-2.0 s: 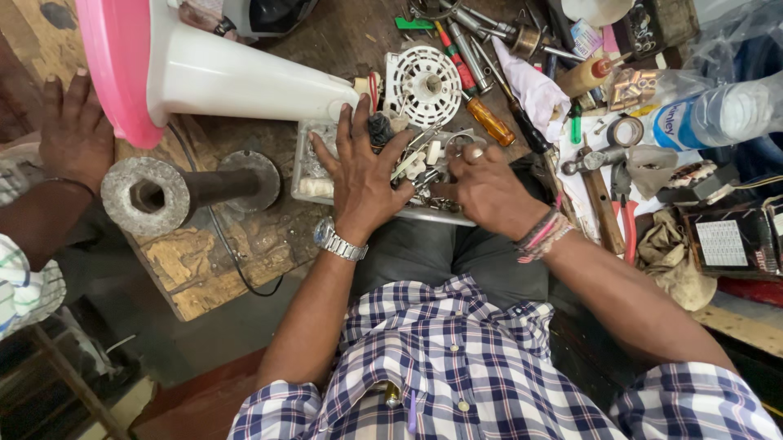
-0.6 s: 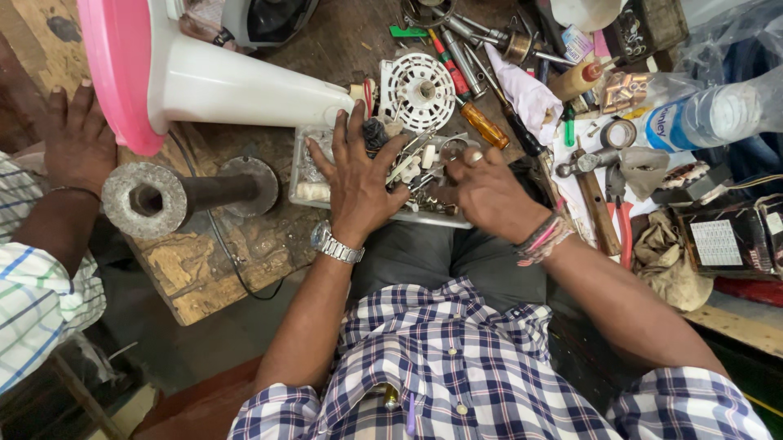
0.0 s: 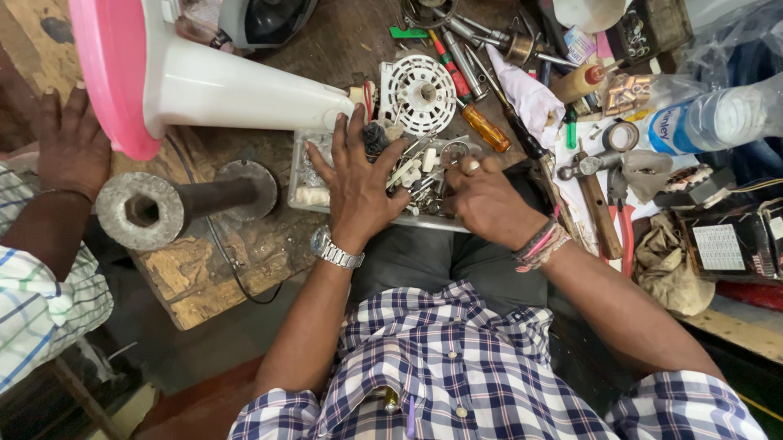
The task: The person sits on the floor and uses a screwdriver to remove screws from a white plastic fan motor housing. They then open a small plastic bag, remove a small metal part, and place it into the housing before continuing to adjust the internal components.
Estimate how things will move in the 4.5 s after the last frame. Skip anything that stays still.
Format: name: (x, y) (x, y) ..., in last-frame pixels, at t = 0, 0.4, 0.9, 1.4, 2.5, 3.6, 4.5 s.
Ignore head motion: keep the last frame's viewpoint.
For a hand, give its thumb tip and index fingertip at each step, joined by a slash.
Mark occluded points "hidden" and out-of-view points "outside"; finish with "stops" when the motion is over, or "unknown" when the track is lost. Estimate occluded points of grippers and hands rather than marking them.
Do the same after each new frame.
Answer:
right hand: (456, 217)/(451, 214) (447, 208)/(429, 199) (457, 207)/(443, 205) (453, 214)/(454, 208) (471, 208)/(465, 206) (450, 207)/(435, 199) (459, 216)/(464, 214)

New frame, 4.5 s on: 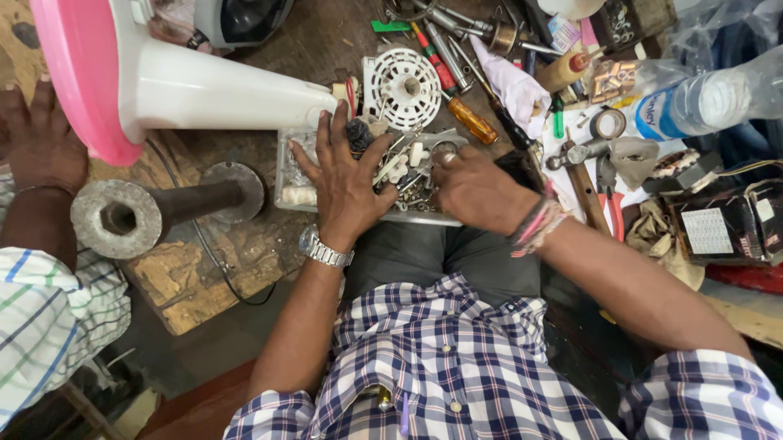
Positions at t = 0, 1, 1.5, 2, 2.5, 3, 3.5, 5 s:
right hand: (449, 206)/(454, 204) (445, 200)/(428, 196) (448, 212)/(459, 214) (467, 183)/(459, 181) (468, 234)/(467, 210) (459, 251)/(447, 230) (465, 242)/(436, 221) (432, 224)/(440, 221)

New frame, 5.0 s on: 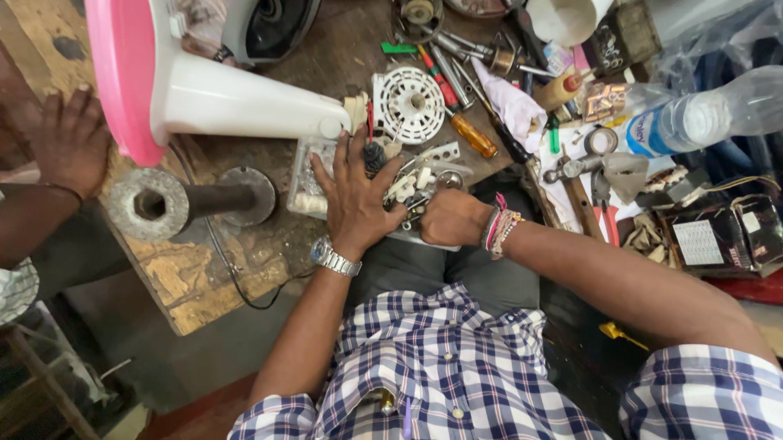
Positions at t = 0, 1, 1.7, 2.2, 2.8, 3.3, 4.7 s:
left hand: (399, 207)/(401, 160) (401, 210)/(401, 160) (403, 209)/(404, 160) (402, 211)/(402, 161) (404, 211)/(399, 177) (422, 231)/(440, 175) (441, 239)/(459, 189)
right hand: (435, 234)/(442, 231) (438, 229)/(435, 215) (539, 171)/(534, 148) (551, 178)/(548, 156) (455, 200)/(452, 188) (457, 254)/(446, 242) (479, 208)/(479, 195)

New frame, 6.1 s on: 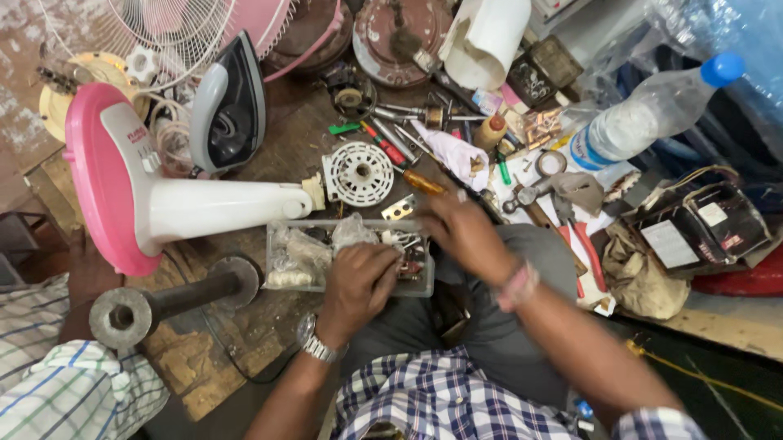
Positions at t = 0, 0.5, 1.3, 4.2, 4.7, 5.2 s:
clear plastic parts box: (350, 257) (358, 258) (355, 257) hidden hidden (383, 237)
small plastic bag of metal parts: hidden hidden (388, 263) outside outside hidden
black bundle of wired parts: hidden hidden (366, 254) hidden hidden (347, 267)
left hand: (397, 268)/(396, 256) (406, 276)/(407, 266) (360, 226)/(368, 218) unknown
right hand: (422, 226)/(423, 216) (411, 205)/(405, 201) (413, 275)/(413, 254) outside outside (665, 283)/(677, 264)

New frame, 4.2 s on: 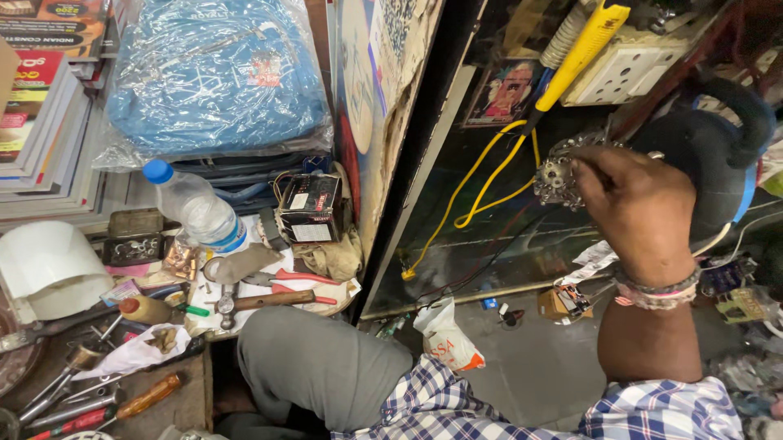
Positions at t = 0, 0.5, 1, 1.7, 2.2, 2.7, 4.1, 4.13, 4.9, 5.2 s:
right hand: (572, 170)/(578, 162) (559, 198)/(570, 190) (293, 320)/(284, 305) outside/(78, 438) outside outside outside outside outside outside

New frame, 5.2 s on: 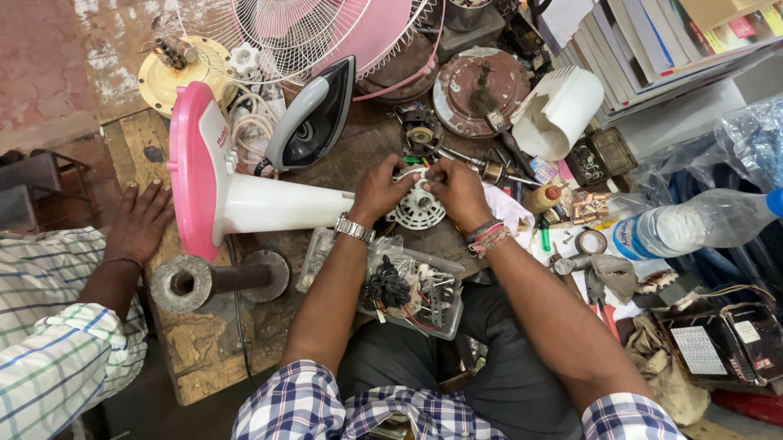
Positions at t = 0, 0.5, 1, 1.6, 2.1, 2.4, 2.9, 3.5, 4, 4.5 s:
orange-handled screwdriver: (462, 225) (462, 225) (462, 225) (460, 221) (503, 192) (521, 191) (494, 203) (483, 201) (473, 176) (470, 178)
right hand: (425, 188)/(431, 178) (424, 188)/(431, 181) (433, 191)/(431, 183) (469, 227)/(471, 221) (515, 204)/(529, 186) (529, 198)/(558, 178) (502, 209)/(527, 184) (485, 206)/(506, 178) (468, 184)/(482, 141) (469, 182)/(475, 144)

